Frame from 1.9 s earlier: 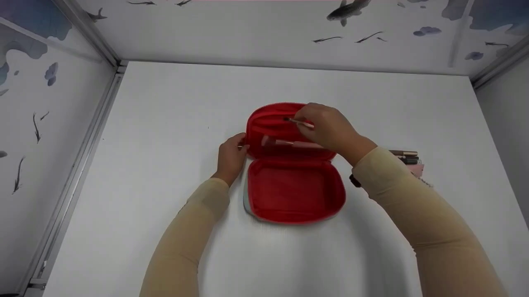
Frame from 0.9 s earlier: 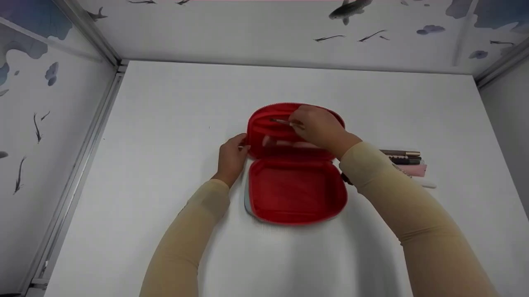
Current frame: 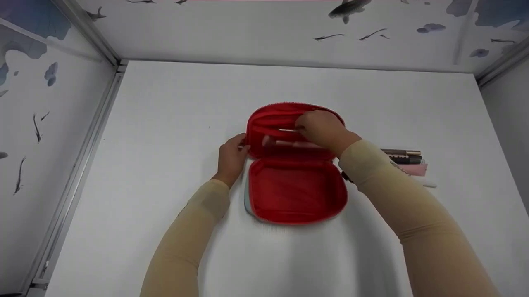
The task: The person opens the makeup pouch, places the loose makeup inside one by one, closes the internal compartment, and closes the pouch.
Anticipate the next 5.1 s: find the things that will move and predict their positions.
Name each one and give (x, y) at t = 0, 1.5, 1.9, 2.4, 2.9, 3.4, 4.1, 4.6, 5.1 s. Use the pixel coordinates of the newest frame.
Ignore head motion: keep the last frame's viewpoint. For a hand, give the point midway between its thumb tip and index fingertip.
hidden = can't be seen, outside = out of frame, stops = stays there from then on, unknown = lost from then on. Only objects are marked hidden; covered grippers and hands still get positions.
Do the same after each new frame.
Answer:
right hand: (301, 135) (302, 132) (313, 131) (337, 142) (358, 155) (375, 169) (384, 179) stops

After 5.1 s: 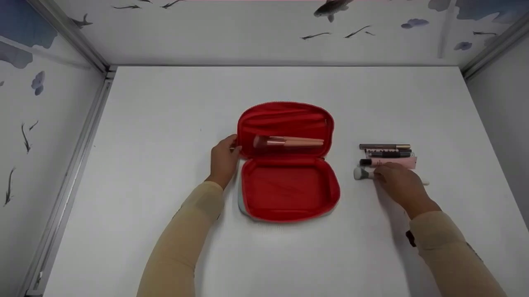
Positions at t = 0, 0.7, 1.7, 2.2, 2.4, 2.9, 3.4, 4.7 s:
white fluffy makeup brush: (389, 177) (383, 173) (364, 152) (341, 133) (331, 132) (311, 127) (302, 121) (289, 119)
right hand: (378, 177) (374, 176) (352, 151) (330, 133) (322, 132) (302, 130) (291, 124) (279, 121)

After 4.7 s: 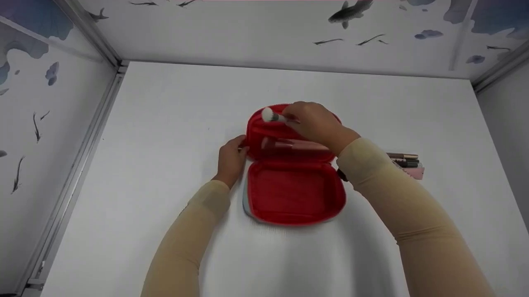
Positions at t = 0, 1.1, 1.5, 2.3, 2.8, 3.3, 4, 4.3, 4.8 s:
white fluffy makeup brush: (298, 123) (298, 131) (298, 131) (292, 143) (292, 144) (294, 140) stops
right hand: (288, 124) (292, 133) (293, 132) (294, 137) (297, 140) (295, 139) (301, 131) (318, 133) (350, 150)

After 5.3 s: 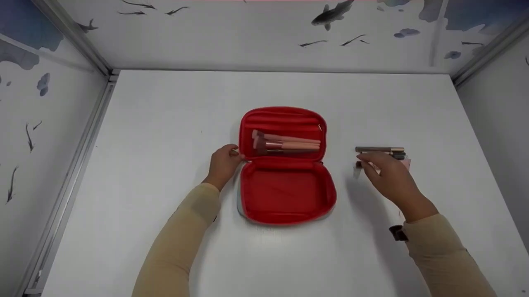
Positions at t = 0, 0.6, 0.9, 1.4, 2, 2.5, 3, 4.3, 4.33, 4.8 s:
pink tube with black cap: (384, 165) (384, 165) (384, 165) (384, 165) (386, 166) (387, 169) (385, 168) (362, 165) (361, 164) (335, 174)
left hand: (246, 153) (246, 175) (246, 185) (249, 195) stops
right hand: (362, 163) (373, 174) (377, 176) (380, 174) (381, 168) (376, 169) (374, 167) (355, 161) (353, 162) (326, 170)

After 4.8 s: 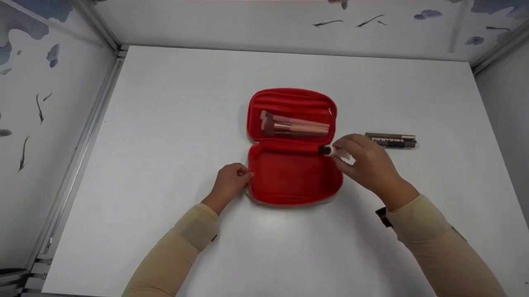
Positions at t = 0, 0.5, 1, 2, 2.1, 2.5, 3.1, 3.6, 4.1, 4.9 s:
pink tube with black cap: (345, 155) (312, 170) (299, 176) (294, 193) stops
right hand: (335, 153) (306, 170) (295, 180) (287, 195) (288, 196) (289, 195) (292, 195) (319, 167) (362, 149) (391, 145)

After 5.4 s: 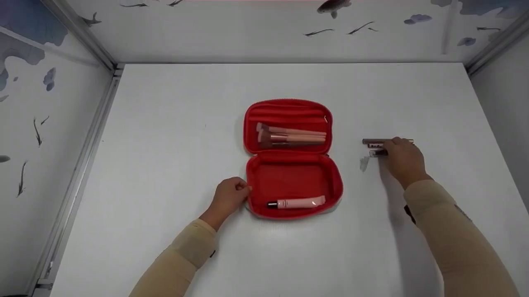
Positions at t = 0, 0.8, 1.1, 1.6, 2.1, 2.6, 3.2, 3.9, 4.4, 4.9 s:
black makeup pencil with clear cap: (391, 153) (389, 155) (385, 156) (369, 158) (347, 163) (326, 177) (304, 187) (292, 193) stops
right hand: (388, 152) (384, 157) (380, 157) (364, 160) (341, 165) (319, 179) (300, 191) (287, 201) stops

